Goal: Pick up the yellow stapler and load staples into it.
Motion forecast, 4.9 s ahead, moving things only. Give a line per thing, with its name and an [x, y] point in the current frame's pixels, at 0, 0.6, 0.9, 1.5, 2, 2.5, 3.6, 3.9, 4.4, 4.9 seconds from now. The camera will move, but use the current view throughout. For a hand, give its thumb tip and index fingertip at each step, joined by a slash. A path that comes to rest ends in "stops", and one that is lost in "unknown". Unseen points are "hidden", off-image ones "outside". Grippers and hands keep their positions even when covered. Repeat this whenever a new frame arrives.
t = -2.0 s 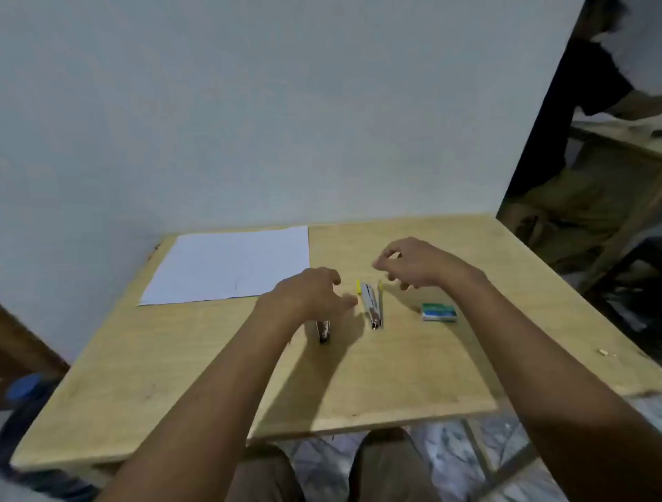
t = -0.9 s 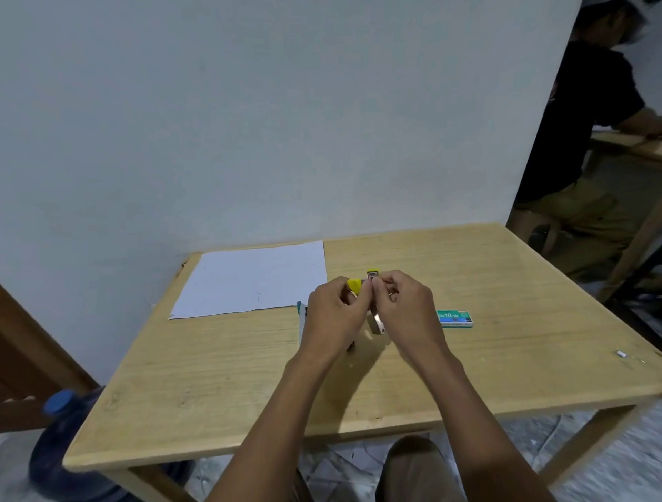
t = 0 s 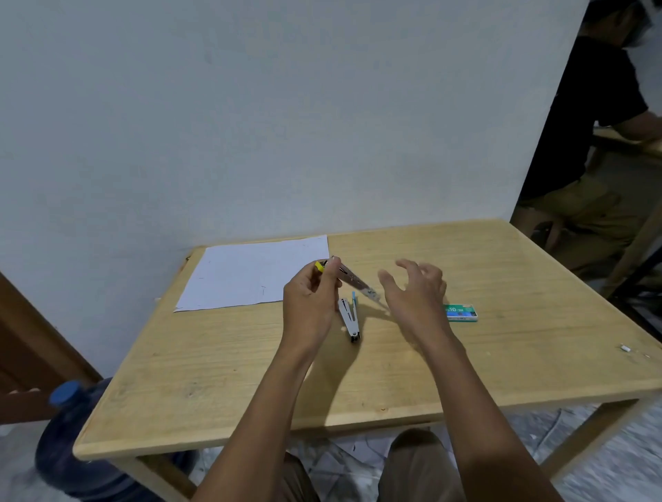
yellow stapler: [362, 287] [353, 275] [370, 305] [369, 288] [362, 282] [340, 315] [328, 319] [324, 314] [321, 314] [338, 284]
left hand: [335, 256]/[341, 283] [347, 250]/[350, 276] [348, 253]/[344, 283] [339, 253]/[344, 275] [333, 295]/[333, 294] [348, 269]/[362, 296] [325, 269]/[345, 292] [317, 267]/[334, 291] [315, 266]/[328, 283] [353, 278]/[343, 298]
right hand: [380, 270]/[390, 262] [357, 262]/[349, 270] [351, 266]/[347, 276] [390, 245]/[373, 254] [399, 239]/[389, 231] [342, 252]/[331, 240] [336, 279]/[334, 282] [337, 287]/[336, 289] [327, 306]/[328, 304] [353, 292]/[335, 282]

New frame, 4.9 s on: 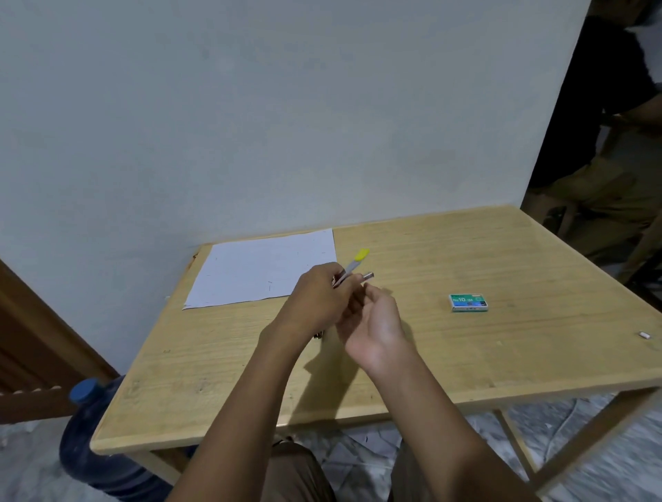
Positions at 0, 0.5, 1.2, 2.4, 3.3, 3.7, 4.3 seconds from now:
yellow stapler: [343, 277] [352, 280] [322, 305] [326, 309] [328, 313] stops
left hand: [358, 271]/[349, 291] [364, 279]/[346, 289] [347, 258]/[342, 293] [351, 268]/[351, 302] [352, 274]/[351, 308] [349, 273]/[349, 308] [343, 277]/[343, 309]
right hand: [359, 285]/[340, 276] [350, 299]/[343, 286] [345, 292]/[342, 290] [339, 300]/[345, 296] [342, 304]/[340, 304] [339, 307]/[340, 301] [344, 296]/[342, 294]

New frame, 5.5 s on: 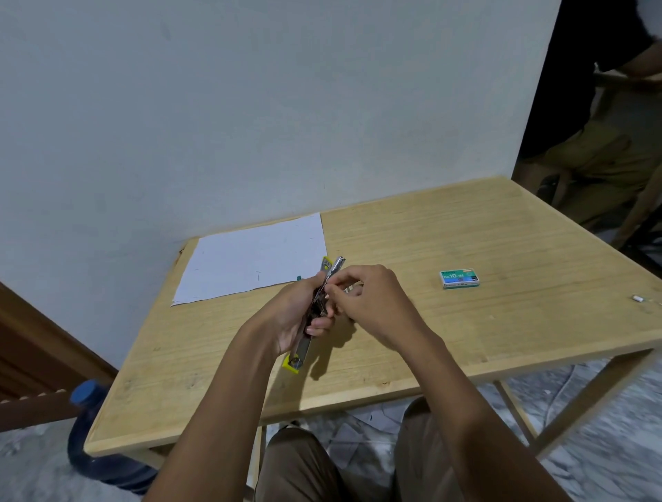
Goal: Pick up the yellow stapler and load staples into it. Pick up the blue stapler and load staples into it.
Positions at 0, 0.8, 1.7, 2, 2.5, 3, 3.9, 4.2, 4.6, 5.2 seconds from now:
yellow stapler: [314, 311] [314, 315] [337, 248] [346, 264] [311, 293] [318, 328] [356, 312] [355, 309] [322, 335] [322, 335]
green and blue staple box: [459, 278] [459, 278] [459, 278] [459, 278] [459, 278] [459, 278] [454, 280] [448, 287] [446, 288] [447, 298]
small staple fragments: hidden hidden hidden hidden [350, 287] [366, 290] [395, 296] stops
left hand: [326, 270]/[331, 301] [328, 274]/[339, 305] [343, 256]/[338, 268] [349, 262]/[355, 272] [314, 247]/[323, 288] [332, 291]/[331, 311] [358, 304]/[347, 313] [347, 297]/[334, 302] [442, 300]/[422, 280] [435, 298]/[429, 288]
right hand: [328, 287]/[327, 291] [341, 279]/[350, 287] [360, 265]/[347, 253] [356, 267]/[337, 252] [351, 282]/[346, 260] [394, 286]/[371, 280] [453, 277]/[458, 268] [446, 284]/[453, 270] [466, 278]/[464, 263] [451, 298]/[444, 277]

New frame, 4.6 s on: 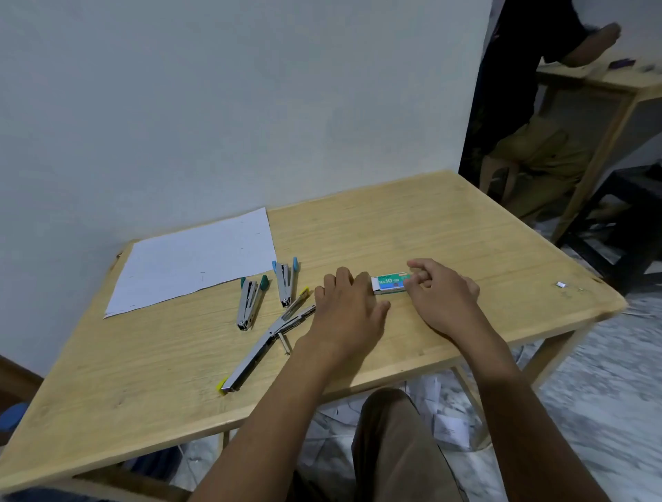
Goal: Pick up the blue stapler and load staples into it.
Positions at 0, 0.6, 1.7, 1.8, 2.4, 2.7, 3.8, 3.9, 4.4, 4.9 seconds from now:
yellow stapler: [271, 335] [271, 335] [271, 335] [271, 335] [290, 320] [291, 304] [279, 339] stops
green and blue staple box: [392, 283] [393, 292] [382, 294] [383, 294] [401, 290] stops
strip of staples: hidden hidden hidden hidden [357, 276] [338, 289] [281, 307] [279, 310] [278, 309] hidden
left hand: [385, 295]/[368, 276] [379, 294]/[374, 283] [371, 300]/[368, 295] [370, 300]/[366, 294] [301, 314]/[285, 325] [294, 305]/[290, 319] [282, 314]/[302, 312] stops
right hand: [410, 272]/[408, 258] [395, 292]/[389, 272] [367, 288]/[368, 296] [367, 285]/[367, 291] [361, 275]/[351, 270] [339, 287]/[330, 276] [283, 304]/[278, 303] [279, 307]/[273, 307] stops

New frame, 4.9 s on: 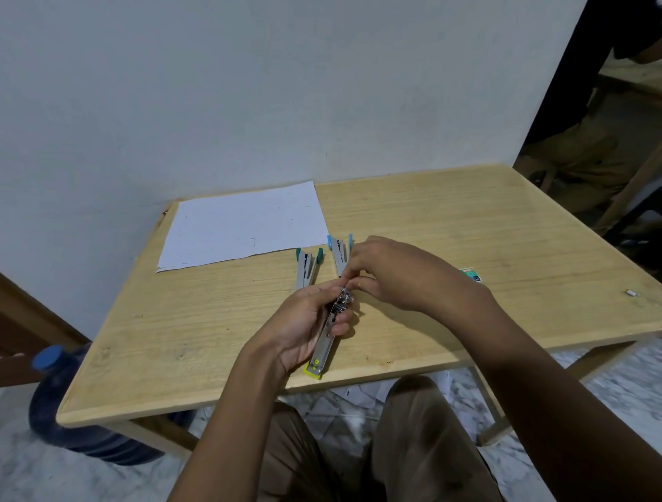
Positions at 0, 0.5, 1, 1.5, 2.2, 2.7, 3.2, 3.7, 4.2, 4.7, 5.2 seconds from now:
yellow stapler: [333, 316] [334, 316] [333, 314] [333, 311] [333, 311] [333, 307] [337, 241] [349, 244] [343, 258] [336, 209] [312, 213]
white paper sheet: [245, 226] [245, 226] [245, 226] [245, 226] [245, 226] [245, 226] [245, 226] [245, 226] [245, 226] [245, 226] [241, 212]
left hand: [345, 291]/[364, 288] [342, 292]/[365, 283] [341, 291]/[365, 286] [341, 289]/[362, 282] [343, 292]/[362, 285] [340, 285]/[359, 273] [325, 233]/[345, 224] [347, 261]/[358, 243] [304, 243]/[311, 250] [236, 246]/[177, 254] [202, 213]/[200, 216]
right hand: [345, 281]/[336, 282] [347, 277]/[350, 261] [362, 300]/[345, 288] [367, 273]/[361, 254] [356, 276]/[355, 272] [359, 284]/[355, 277] [362, 262]/[359, 238] [360, 220]/[348, 216] [349, 216]/[333, 230] [316, 220]/[339, 225] [312, 229]/[321, 225]

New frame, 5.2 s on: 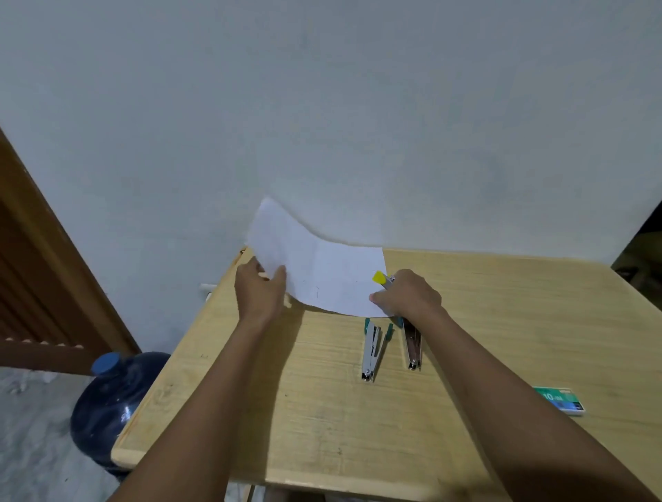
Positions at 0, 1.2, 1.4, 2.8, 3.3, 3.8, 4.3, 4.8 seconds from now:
yellow stapler: [386, 283] [418, 261] [424, 249] [437, 330] [436, 342] [443, 346] [457, 287] [452, 302]
white paper sheet: [317, 269] [350, 258] [353, 234] [386, 282] [387, 287] [383, 290] [397, 298] [308, 283]
left hand: [282, 265]/[279, 268] [325, 248]/[331, 245] [322, 227]/[330, 223] [397, 284]/[402, 296] [399, 288]/[402, 297] [396, 291]/[399, 298] [365, 284]/[367, 291] [287, 288]/[250, 281]
right hand: [381, 298]/[392, 297] [390, 254]/[402, 266] [390, 244]/[387, 255] [438, 283]/[413, 317] [425, 290]/[405, 301] [436, 284]/[406, 298] [420, 283]/[419, 280] [428, 291]/[426, 298]

